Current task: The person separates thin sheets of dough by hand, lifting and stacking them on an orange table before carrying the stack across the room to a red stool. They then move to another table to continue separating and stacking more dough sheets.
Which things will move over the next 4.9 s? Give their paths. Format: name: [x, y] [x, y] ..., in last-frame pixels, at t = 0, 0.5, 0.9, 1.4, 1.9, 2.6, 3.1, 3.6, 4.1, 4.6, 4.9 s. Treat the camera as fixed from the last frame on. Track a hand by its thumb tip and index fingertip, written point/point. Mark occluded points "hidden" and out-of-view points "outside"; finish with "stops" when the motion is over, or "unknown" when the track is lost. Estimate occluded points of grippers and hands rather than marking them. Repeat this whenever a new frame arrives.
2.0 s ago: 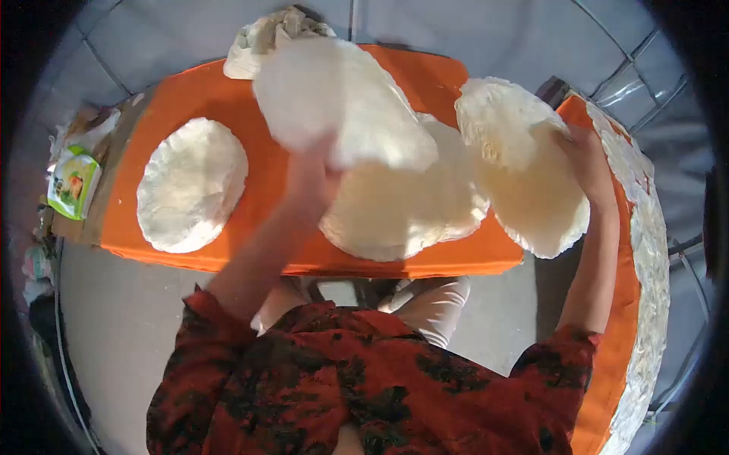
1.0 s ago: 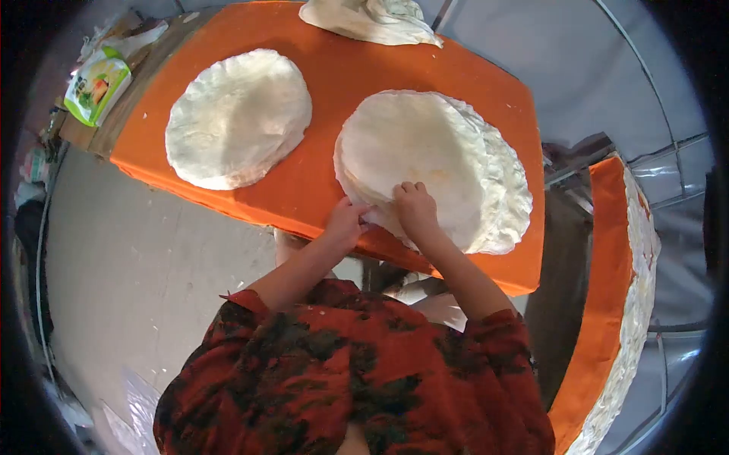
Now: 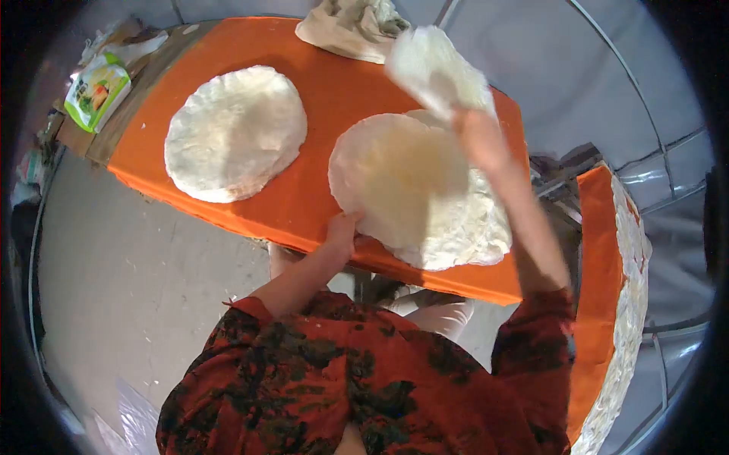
stack of thin dough sheets: [396, 182] [393, 181] [397, 186] [406, 180] [414, 149] [411, 196] [409, 195] [406, 197] [405, 195] [408, 194] [412, 194]
left hand: [360, 210]/[363, 210] [356, 217]/[364, 214] [352, 221]/[361, 220] [354, 196]/[368, 199] [327, 167]/[365, 161] [363, 190]/[355, 185] [364, 191]/[355, 183] [364, 191]/[358, 184] [364, 190]/[356, 185] [355, 186]/[357, 182] [363, 195]/[358, 185]
right hand: [455, 125]/[449, 117] [367, 217]/[373, 214] [364, 234]/[372, 219] [403, 172]/[403, 166] [497, 149]/[493, 145] [465, 204]/[477, 198] [460, 194]/[472, 183] [460, 191]/[470, 183] [459, 191]/[470, 176] [461, 188]/[466, 184] [471, 191]/[470, 190]

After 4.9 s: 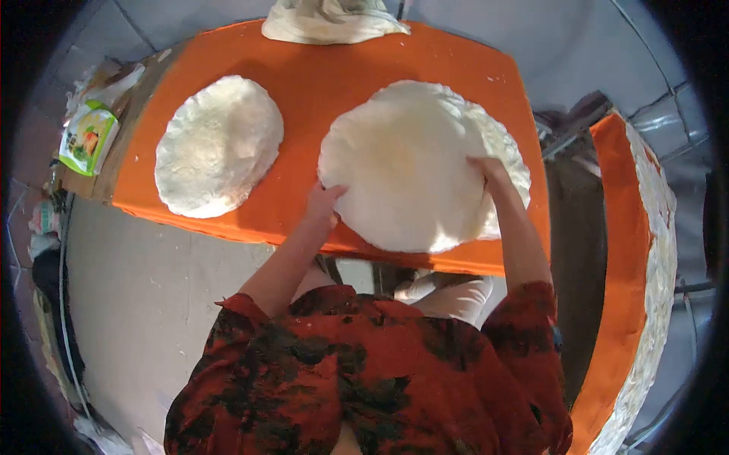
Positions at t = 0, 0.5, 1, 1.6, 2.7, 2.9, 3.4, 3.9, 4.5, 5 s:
stack of thin dough sheets: [402, 173] [401, 168] [284, 101] [203, 155] [213, 148] stops
stack of thin dough sheets: hidden hidden hidden hidden hidden hidden [390, 157] [415, 170] [438, 162] [412, 183]
left hand: [346, 184]/[341, 174] [344, 170]/[349, 170] [194, 128]/[194, 117] [154, 194]/[161, 185] [191, 187]/[171, 170] [169, 160]/[155, 151] [175, 137]/[173, 132] [370, 196]/[363, 189] [404, 176]/[401, 154] [333, 175]/[335, 178]
right hand: [467, 159]/[467, 158] [466, 182]/[465, 175] [357, 56]/[357, 34] [247, 119]/[255, 99] [232, 114]/[242, 91] [230, 112]/[237, 89] [388, 205]/[393, 185] [405, 229]/[411, 199] [487, 183]/[490, 191] [456, 225]/[451, 221]

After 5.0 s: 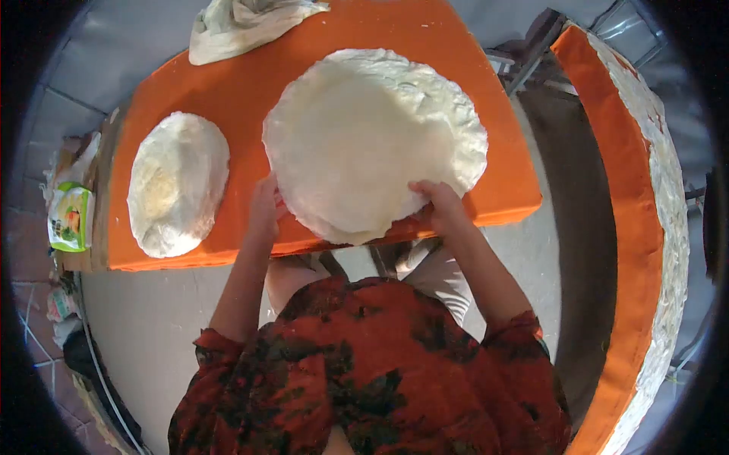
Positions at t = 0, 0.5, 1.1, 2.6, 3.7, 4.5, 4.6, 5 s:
stack of thin dough sheets: [353, 157] [352, 181] [323, 177] [311, 181] [316, 178] stops
thin round dough sheet: hidden hidden hidden [365, 26] [319, 162] [345, 158] [345, 158] [336, 158]
left hand: [273, 175]/[279, 177] [315, 225]/[337, 213] [300, 243]/[311, 225] [313, 229]/[307, 216] [310, 235]/[311, 220] stops
right hand: [413, 185]/[410, 183] [401, 231]/[399, 221] [323, 279]/[327, 284] outside [363, 174]/[356, 152] [378, 229]/[363, 207] [375, 229]/[361, 207] [364, 224]/[351, 207]

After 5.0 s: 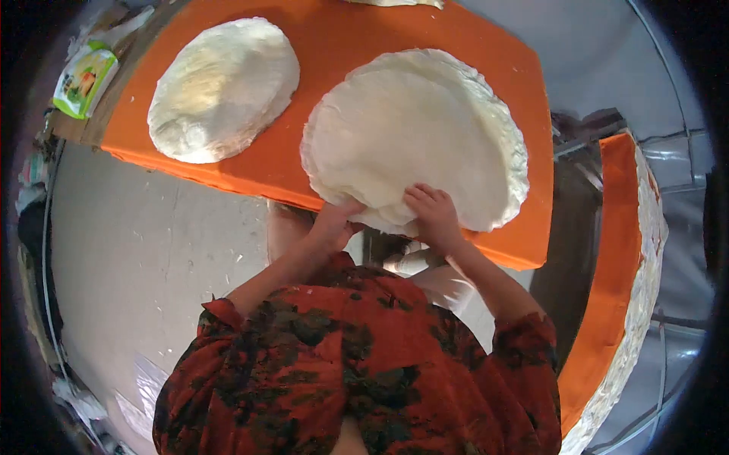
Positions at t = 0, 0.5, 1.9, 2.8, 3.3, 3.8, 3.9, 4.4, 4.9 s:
stack of thin dough sheets: [390, 150] [378, 154] [387, 152] [372, 151] [371, 152] [370, 150] [372, 151] [398, 106] [420, 129]
thin round dough sheet: [416, 146] [407, 59] hidden hidden hidden hidden hidden hidden hidden
thin round dough sheet: hidden hidden [389, 148] [479, 11] [394, 136] hidden hidden hidden hidden
left hand: [362, 201]/[364, 188] [359, 223]/[365, 190] [375, 210]/[370, 189] [359, 219]/[366, 221] [365, 221]/[372, 218] [361, 220]/[373, 215] [362, 217]/[373, 212] [338, 186]/[349, 182] [337, 129]/[374, 127]
right hand: [410, 217]/[407, 196] [449, 103]/[432, 89] [382, 215]/[387, 203] outside [402, 180]/[393, 175] [376, 221]/[381, 203] [373, 223]/[379, 204] [414, 81]/[415, 67] [495, 153]/[490, 137]

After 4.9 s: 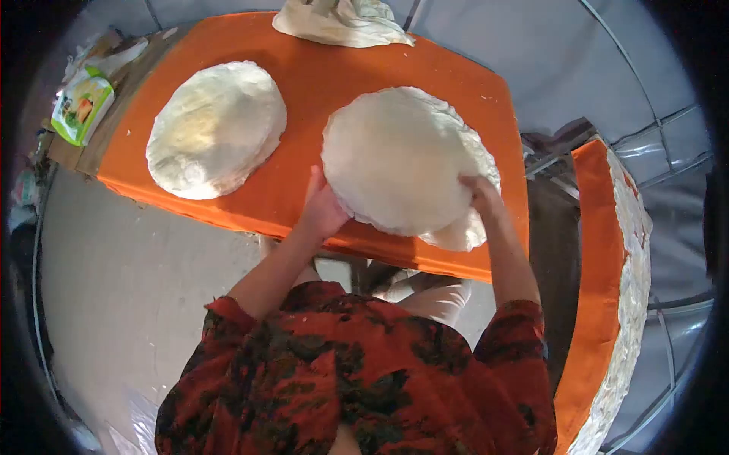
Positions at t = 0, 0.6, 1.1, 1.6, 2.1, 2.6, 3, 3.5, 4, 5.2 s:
stack of thin dough sheets: [396, 163] [401, 174] [402, 175] [403, 175] [404, 175] [402, 177] [407, 178] [402, 175] [397, 197] [206, 129]
left hand: [323, 167]/[356, 164] [351, 173]/[356, 168] [350, 182]/[356, 182] [352, 182]/[355, 180] [348, 174]/[356, 178] [345, 178]/[354, 179] [343, 167]/[359, 175] [360, 172]/[358, 166] [341, 204]/[351, 205] [178, 170]/[183, 168]
right hand: [465, 177]/[461, 164] [459, 195]/[462, 196] [435, 234]/[431, 218] [433, 240]/[428, 229] [444, 214]/[439, 203] [429, 237]/[425, 218] [431, 231]/[424, 218] [413, 263]/[407, 256] [443, 238]/[444, 231] [261, 107]/[264, 107]

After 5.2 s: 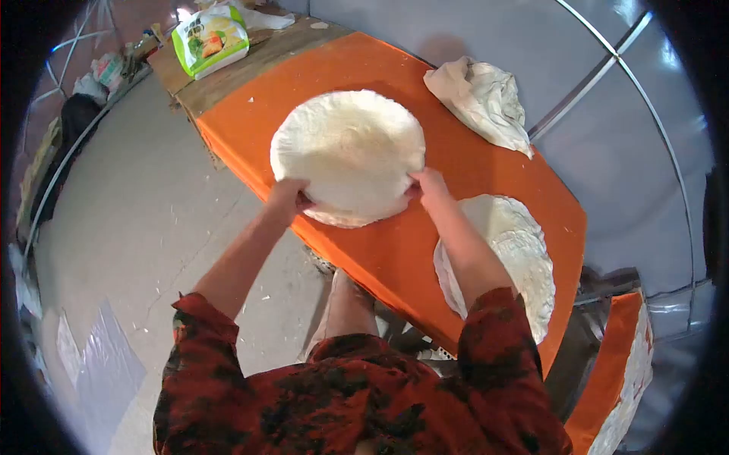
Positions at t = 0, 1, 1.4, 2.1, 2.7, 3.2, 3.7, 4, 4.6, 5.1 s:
thin round dough sheets: hidden hidden [526, 287] [539, 310] [584, 285] [515, 297] [497, 289] [496, 288] [484, 277] [486, 281]
thin round dough sheet: hidden hidden hidden hidden hidden hidden hidden [485, 280] [539, 215] [624, 196]
left hand: [305, 179]/[308, 178] [311, 185]/[304, 151] [330, 175]/[327, 148] [500, 270]/[492, 274] [485, 244]/[484, 267] [471, 253]/[470, 258] [440, 283]/[452, 286] [445, 307]/[451, 289] [443, 297]/[440, 281] [442, 297]/[439, 286]
right hand: [410, 168]/[409, 167] [389, 164]/[410, 144] [468, 245]/[476, 233] [484, 328]/[498, 311] [589, 278]/[587, 275] [475, 331]/[478, 319] [444, 318]/[452, 300] [449, 315]/[456, 298] [576, 218]/[576, 220] [647, 178]/[648, 165]

